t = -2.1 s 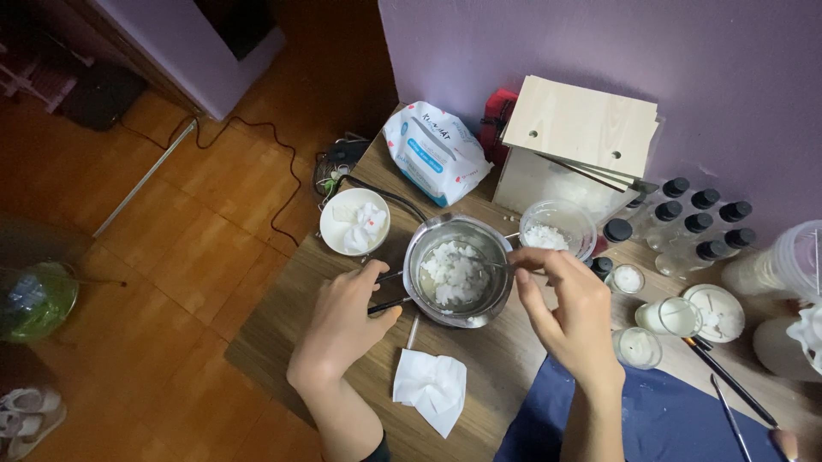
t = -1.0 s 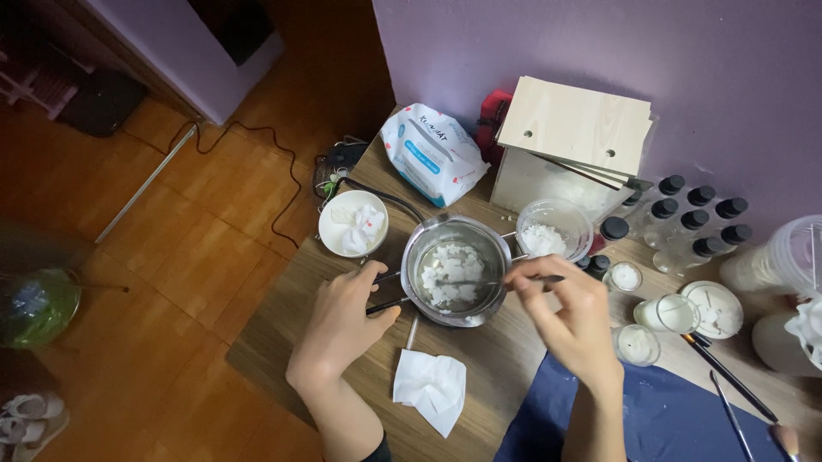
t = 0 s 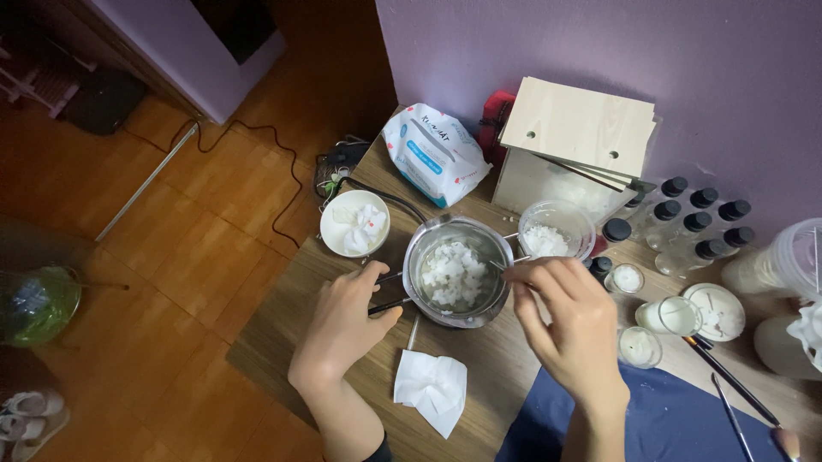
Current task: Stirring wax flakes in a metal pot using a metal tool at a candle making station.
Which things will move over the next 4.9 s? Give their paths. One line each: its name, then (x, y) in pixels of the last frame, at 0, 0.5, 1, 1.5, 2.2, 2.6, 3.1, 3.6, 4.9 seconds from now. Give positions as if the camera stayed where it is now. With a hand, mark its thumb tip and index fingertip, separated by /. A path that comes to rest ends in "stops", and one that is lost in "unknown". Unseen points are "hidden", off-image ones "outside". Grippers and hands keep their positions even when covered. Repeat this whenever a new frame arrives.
thin metal stirring tool: (503, 269) (500, 267) (492, 268) (482, 267) (487, 271) (472, 272) (465, 285) stops
right hand: (522, 283)/(508, 279) (520, 279)/(505, 277) (511, 283)/(495, 280) (501, 286)/(486, 285) (502, 288)/(487, 282) (492, 293)/(478, 292) (481, 307)/(472, 307) (485, 303)/(475, 303) (483, 299)/(474, 297)

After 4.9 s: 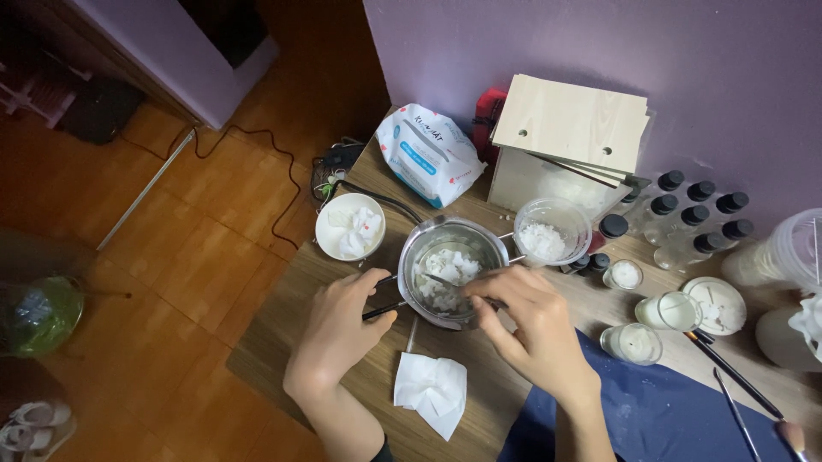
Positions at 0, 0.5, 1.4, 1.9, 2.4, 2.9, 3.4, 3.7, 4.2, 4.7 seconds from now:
thin metal stirring tool: (460, 287) (463, 284) (469, 281) (473, 290) (478, 302) (508, 296) (497, 275) (498, 278) (496, 282) (502, 287)
right hand: (477, 301)/(467, 299) (478, 298)/(468, 297) (481, 293)/(473, 294) (481, 300)/(472, 302) (501, 301)/(483, 302) (529, 295)/(519, 306) (512, 289)/(507, 289) (518, 289)/(510, 291) (515, 289)/(505, 293) (524, 293)/(514, 299)

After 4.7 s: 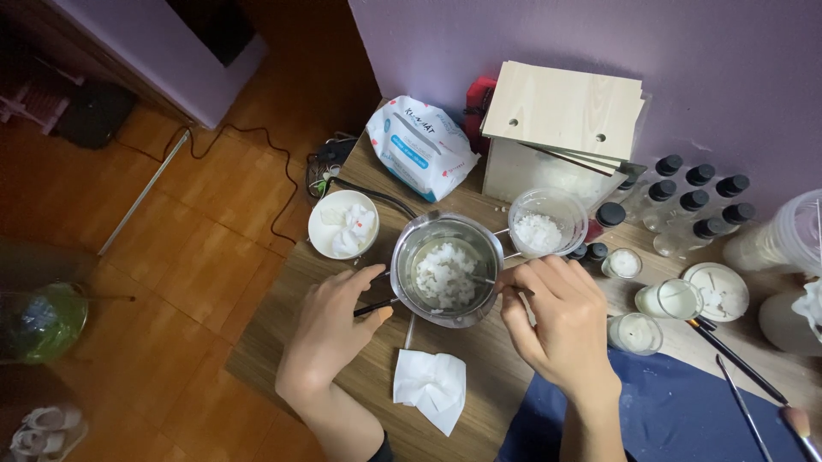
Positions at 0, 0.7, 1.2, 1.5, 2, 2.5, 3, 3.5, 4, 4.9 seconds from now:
thin metal stirring tool: (492, 282) (472, 271) (473, 275) (458, 285) (458, 281) (459, 282) (479, 271) (472, 273) (471, 275) (475, 296)
right hand: (515, 287)/(505, 294) (495, 286)/(485, 289) (493, 289)/(489, 295) (478, 299)/(473, 304) (478, 298)/(479, 303) (479, 299)/(475, 301) (501, 290)/(497, 295) (493, 289)/(492, 295) (491, 289)/(491, 296) (494, 301)/(488, 306)

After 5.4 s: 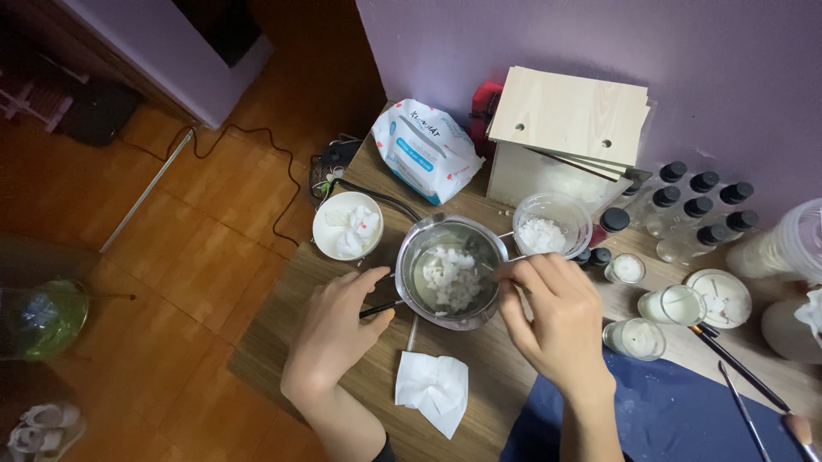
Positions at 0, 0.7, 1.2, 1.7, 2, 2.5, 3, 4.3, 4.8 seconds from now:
thin metal stirring tool: (493, 271) (471, 306) (502, 274) (454, 285) (471, 306) (500, 275) (459, 284) (457, 282) (482, 298)
left hand: (389, 311)/(388, 272) (390, 310)/(389, 271) (389, 310)/(389, 272) (389, 310)/(388, 271) (389, 310)/(388, 271) (389, 310)/(388, 273) (390, 309)/(388, 272) (384, 315)/(386, 272) (369, 313)/(360, 280)
right hand: (509, 279)/(500, 282) (489, 313)/(482, 319) (522, 288)/(516, 290) (471, 301)/(464, 300) (485, 317)/(479, 319) (515, 290)/(510, 291) (473, 303)/(466, 297) (475, 301)/(468, 294) (501, 306)/(495, 307)

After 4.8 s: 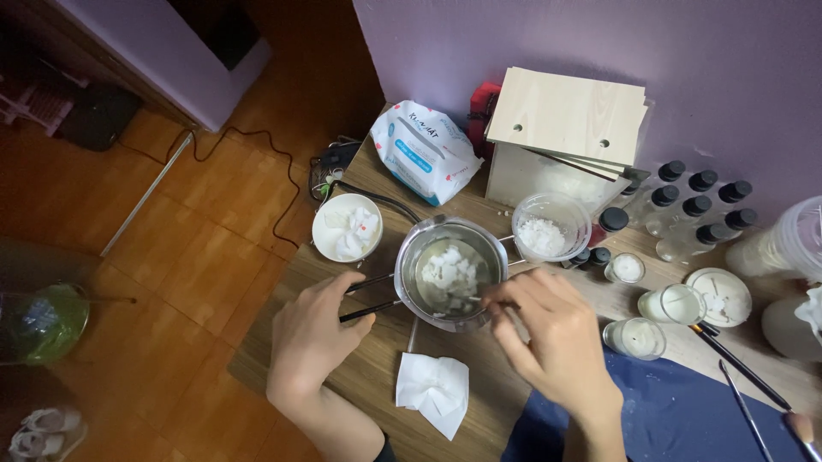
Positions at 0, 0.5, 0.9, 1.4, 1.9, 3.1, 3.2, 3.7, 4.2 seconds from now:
thin metal stirring tool: (482, 299) (499, 278) (489, 287) (482, 286) (483, 281) (477, 277) stops
right hand: (500, 307)/(494, 308) (519, 287)/(506, 289) (504, 296)/(497, 298) (500, 295)/(492, 296) (500, 288)/(494, 293) (497, 284)/(487, 290) stops

